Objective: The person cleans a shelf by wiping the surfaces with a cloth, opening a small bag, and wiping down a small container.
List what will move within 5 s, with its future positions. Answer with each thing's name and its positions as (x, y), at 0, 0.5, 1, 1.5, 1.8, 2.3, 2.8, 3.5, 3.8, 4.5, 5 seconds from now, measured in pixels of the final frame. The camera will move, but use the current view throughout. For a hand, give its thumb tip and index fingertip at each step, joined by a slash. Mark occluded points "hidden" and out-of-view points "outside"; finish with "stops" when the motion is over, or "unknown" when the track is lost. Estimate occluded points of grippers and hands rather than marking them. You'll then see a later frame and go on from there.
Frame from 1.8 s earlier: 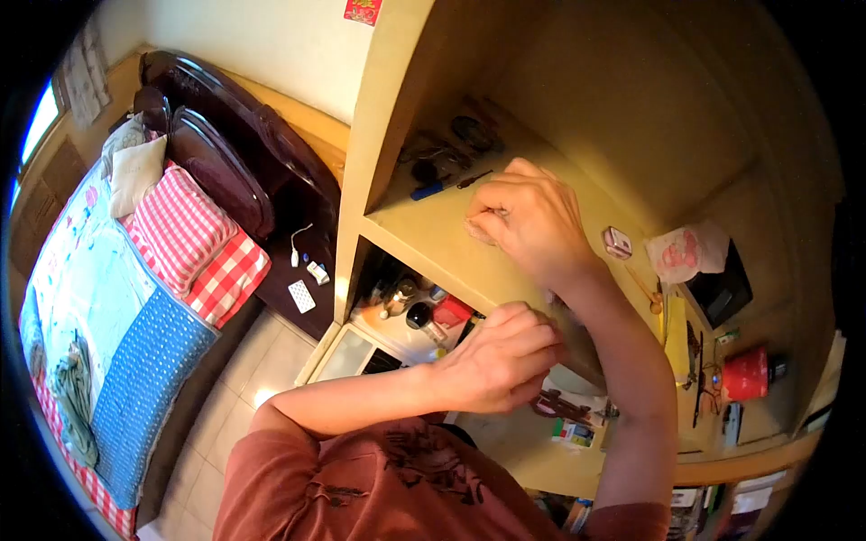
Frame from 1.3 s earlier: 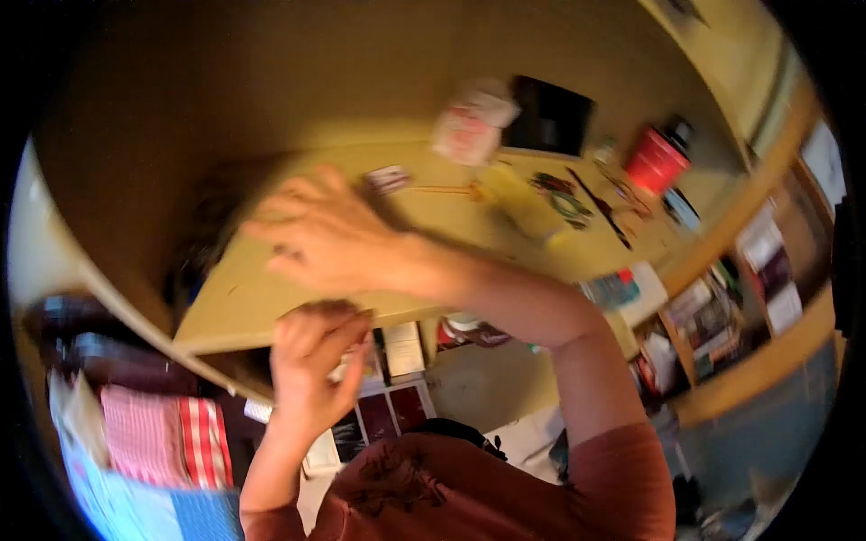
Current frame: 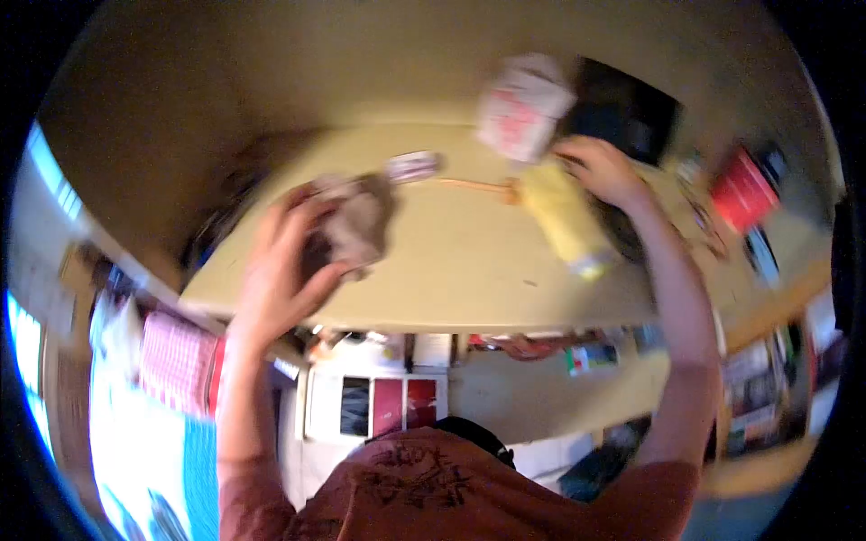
stubby black-handled screwdriver: hidden hidden (204, 288) (203, 275) (204, 270) (204, 270) (210, 264) (212, 266) (211, 268) (215, 266) (249, 206)
left hand: (339, 266)/(327, 202) (312, 277)/(297, 228) (274, 319)/(265, 293) (279, 319)/(274, 299) (278, 319)/(273, 301) (278, 319)/(274, 301) (276, 320)/(274, 299) (279, 321)/(274, 304) (278, 321)/(275, 303) (279, 321)/(275, 299) (276, 318)/(272, 292)
right hand: (569, 169)/(556, 152) (616, 147)/(612, 130) (254, 276)/(248, 270) (254, 272)/(245, 268) (252, 270)/(243, 265) (252, 275)/(245, 267) (258, 258)/(249, 260) (254, 260)/(248, 260) (256, 262)/(249, 263) (259, 262)/(254, 260) (288, 199)/(293, 197)

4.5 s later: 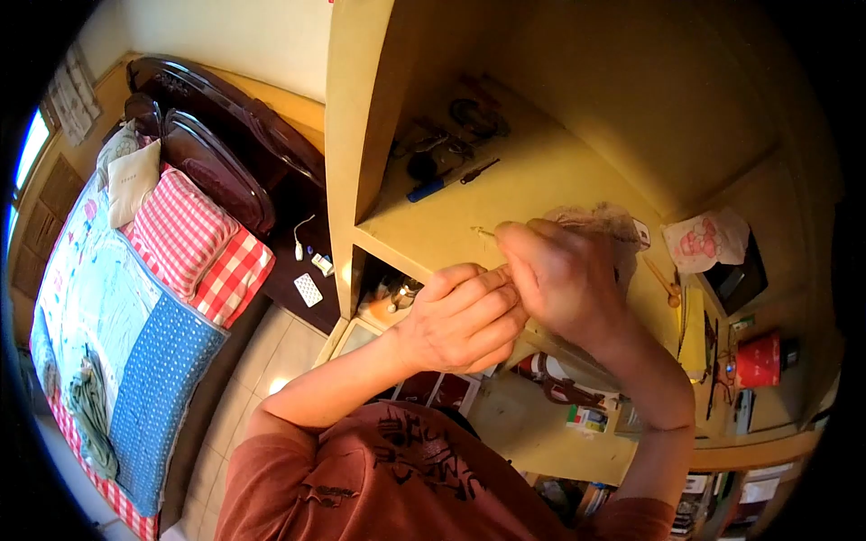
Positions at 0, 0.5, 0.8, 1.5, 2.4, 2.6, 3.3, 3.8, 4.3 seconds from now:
beige cleaning cloth: (609, 227) (588, 259) (568, 256) (533, 248) (546, 258) (553, 258) (549, 259) (548, 261) (520, 252)
stubby black-handled screwdriver: (489, 234) (625, 230) (590, 237) (513, 220) (497, 217) (516, 220) (509, 217) (512, 225) (490, 216)
right hand: (516, 251)/(512, 245) (604, 221)/(601, 220) (582, 235)/(582, 240) (513, 222)/(516, 219) (499, 223)/(490, 214) (511, 222)/(500, 214) (504, 224)/(496, 217) (508, 227)/(499, 221) (497, 224)/(495, 220)

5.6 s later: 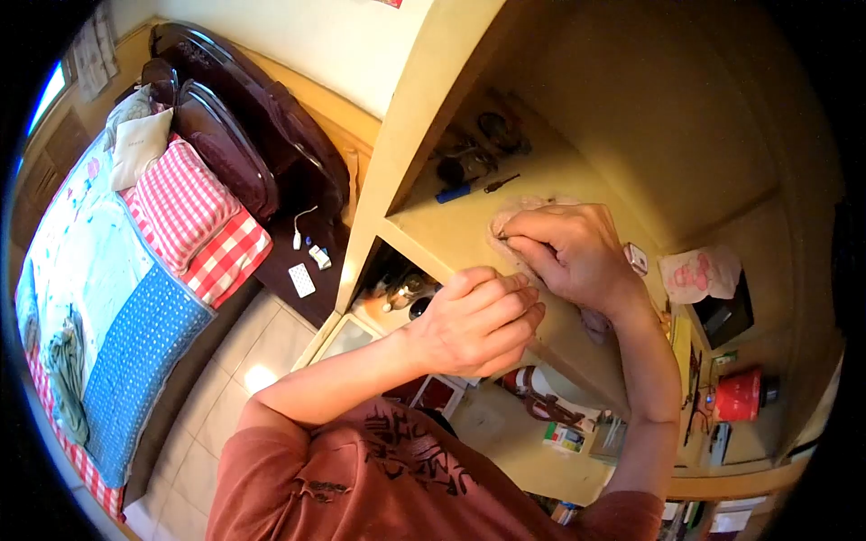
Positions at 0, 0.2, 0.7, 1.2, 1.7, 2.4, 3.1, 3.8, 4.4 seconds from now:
beige cleaning cloth: (528, 250) (534, 255) (544, 250) (546, 216) (544, 217) (610, 281) (557, 303) (600, 291) (590, 277)
stubby black-handled screwdriver: (514, 237) (519, 232) (520, 235) (512, 246) (509, 250) (646, 318) (647, 347) (653, 370) (653, 370)
left hand: (516, 330)/(539, 308) (520, 332)/(534, 311) (516, 331)/(539, 309) (516, 331)/(539, 309) (518, 331)/(540, 310) (548, 301)/(598, 251) (478, 300)/(483, 286) (579, 316)/(595, 273) (569, 255)/(556, 245)
right hand: (519, 239)/(512, 231) (523, 235)/(522, 227) (522, 233)/(514, 229) (518, 239)/(509, 236) (514, 249)/(500, 244) (655, 329)/(654, 318) (650, 365)/(652, 347) (567, 327)/(589, 269) (572, 282)/(566, 233)

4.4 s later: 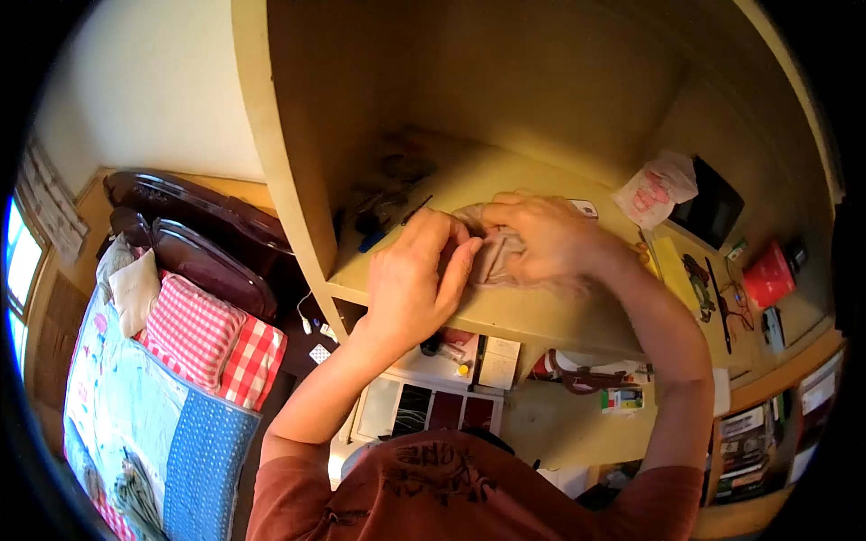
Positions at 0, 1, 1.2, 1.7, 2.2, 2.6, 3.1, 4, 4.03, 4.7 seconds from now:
beige cleaning cloth: (501, 254) (518, 257) (518, 257) (562, 239) (450, 120) (475, 176) (467, 18) (439, 114) (438, 115) (516, 174)
bunch of bead bracelets: (403, 166) (408, 210) (425, 212) stops
left hand: (473, 245)/(457, 243) (491, 264)/(465, 258) (484, 258)/(462, 253) (482, 258)/(466, 250) (479, 260)/(464, 255) (482, 263)/(465, 259) stops
right hand: (506, 263)/(484, 225) (409, 207)/(398, 198) (466, 198)/(457, 184) (532, 212)/(517, 194) (431, 127)/(421, 119) (465, 166)/(447, 157) (470, 1)/outside (430, 137)/(415, 129) (431, 137)/(416, 129) (500, 170)/(516, 165)

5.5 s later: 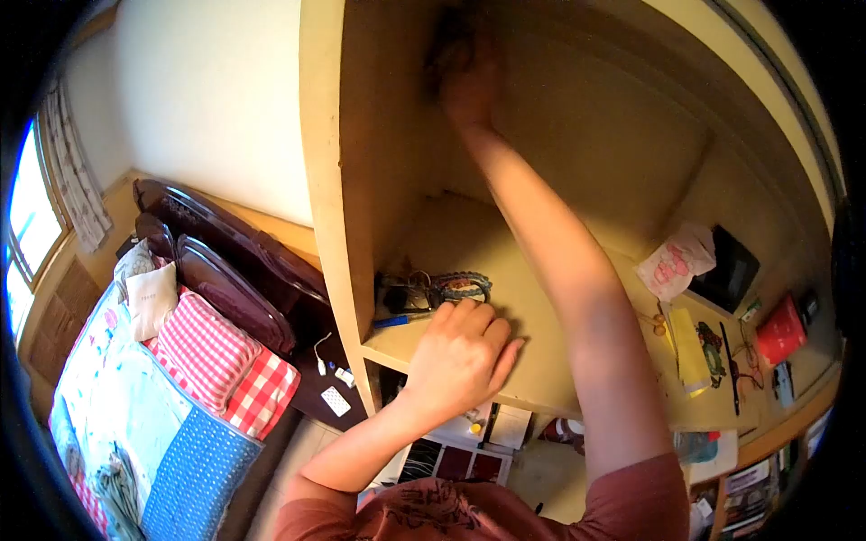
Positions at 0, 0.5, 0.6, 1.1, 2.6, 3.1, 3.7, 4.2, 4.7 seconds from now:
beige cleaning cloth: (449, 54) (436, 177) (433, 192) (433, 217) (394, 248) (388, 79) (420, 176) (466, 243) (462, 173)
right hand: (476, 41)/(470, 24) (441, 172)/(440, 153) (436, 190)/(432, 179) (431, 203)/(430, 202) (398, 218)/(372, 174) (396, 33)/outside (433, 150)/(447, 133) (447, 235)/(424, 230) (470, 138)/(470, 115)

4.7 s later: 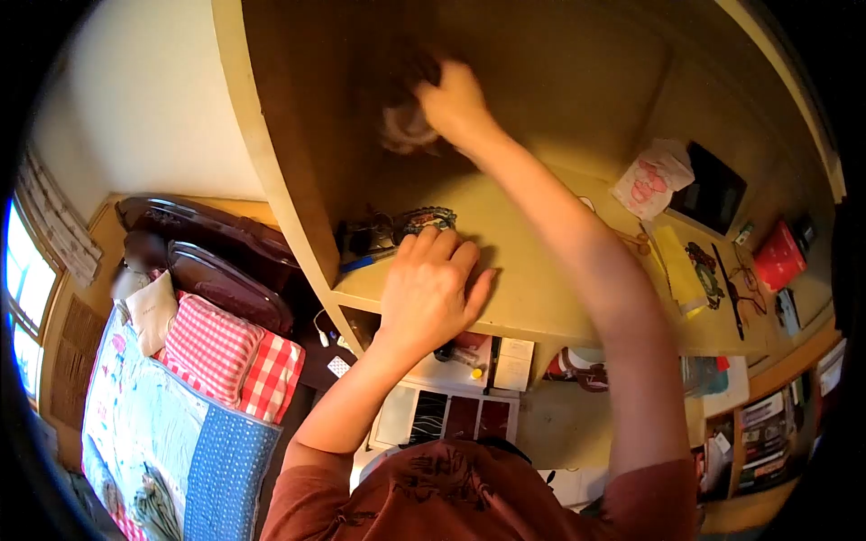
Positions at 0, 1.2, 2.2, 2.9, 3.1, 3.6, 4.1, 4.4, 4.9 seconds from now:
beige cleaning cloth: (409, 115) (374, 174) (505, 221) (435, 168) (416, 182) (415, 195) (421, 196) (463, 152) (522, 239)
right hand: (409, 80)/(409, 60) (383, 150)/(364, 141) (493, 201)/(473, 189) (411, 162)/(394, 147) (397, 181)/(374, 172) (392, 171)/(376, 166) (392, 179)/(376, 176) (451, 116)/(427, 106) (544, 201)/(528, 177)

